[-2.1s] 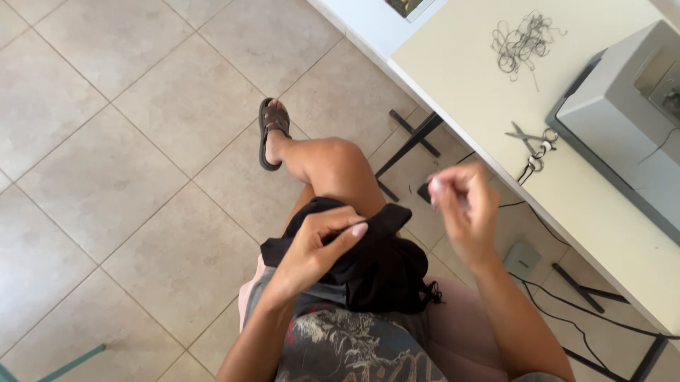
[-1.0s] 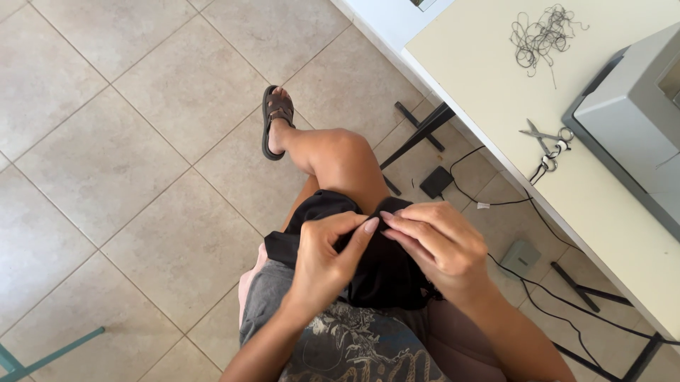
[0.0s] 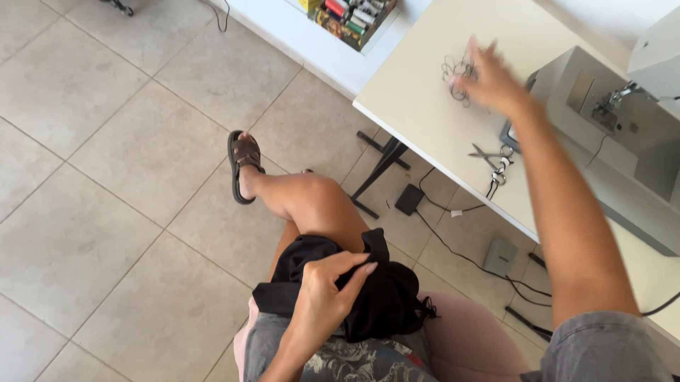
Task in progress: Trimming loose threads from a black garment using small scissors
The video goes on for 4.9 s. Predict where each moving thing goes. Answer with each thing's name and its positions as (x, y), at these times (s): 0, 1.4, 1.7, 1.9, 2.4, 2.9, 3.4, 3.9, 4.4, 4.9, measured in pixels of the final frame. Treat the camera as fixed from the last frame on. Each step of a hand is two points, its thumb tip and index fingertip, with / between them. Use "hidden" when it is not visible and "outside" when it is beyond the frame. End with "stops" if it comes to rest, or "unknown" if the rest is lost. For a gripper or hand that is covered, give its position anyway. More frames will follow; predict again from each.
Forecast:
black garment: (361, 289) hidden hidden hidden (359, 227) (357, 261) (312, 278) (301, 283) (297, 282) (285, 280)
small metal scissors: (492, 161) (492, 161) (492, 161) (492, 161) (492, 161) (492, 161) (470, 239) (437, 248) (401, 258) (379, 261)
right hand: (452, 79)/(474, 35) outside unknown

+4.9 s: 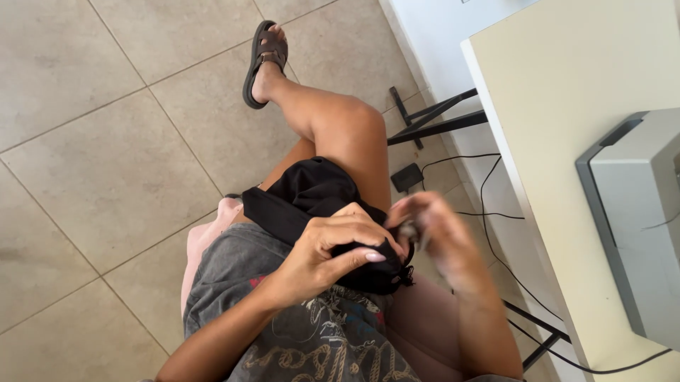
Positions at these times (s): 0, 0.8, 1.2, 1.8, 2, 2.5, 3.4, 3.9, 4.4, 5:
black garment: (319, 210) (331, 210) (325, 208) (330, 223) (337, 224) (333, 217) (334, 217) (340, 217) stops
small metal scissors: (410, 232) (416, 290) (495, 284) (447, 297) (451, 314) (455, 310) (494, 308) (426, 312) (428, 311) (430, 307)
left hand: (388, 254)/(399, 253) (378, 248)/(384, 248) (377, 251)/(382, 244) (357, 269)/(347, 276) (361, 275)/(350, 288) (399, 306)/(401, 288) (400, 273)/(393, 281) (399, 271)/(377, 298) (396, 273)/(363, 303) (396, 273)/(372, 298)
right hand: (428, 218)/(402, 206) (431, 344)/(404, 306) (438, 294)/(455, 278) (403, 264)/(413, 273) (416, 274)/(424, 295) (424, 266)/(429, 288) (473, 349)/(469, 275) (419, 360)/(396, 298) (422, 353)/(394, 298) (420, 352)/(394, 299)

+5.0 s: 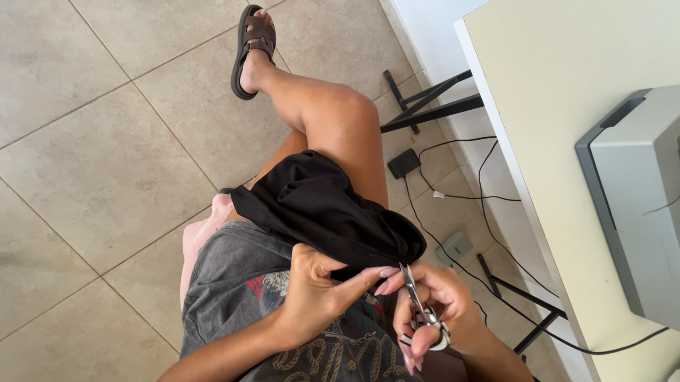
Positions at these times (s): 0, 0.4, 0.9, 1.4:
black garment: (327, 212) (334, 215) (355, 230) (386, 268)
small metal scissors: (420, 308) (595, 142) (592, 66) outside
left hand: (388, 268)/(364, 295) (385, 258)/(359, 276) (346, 237)/(325, 255) (398, 271)/(394, 212)
right hand: (413, 350)/(386, 295) (546, 127)/(624, 78) (577, 64)/(631, 31) (409, 260)/(400, 258)

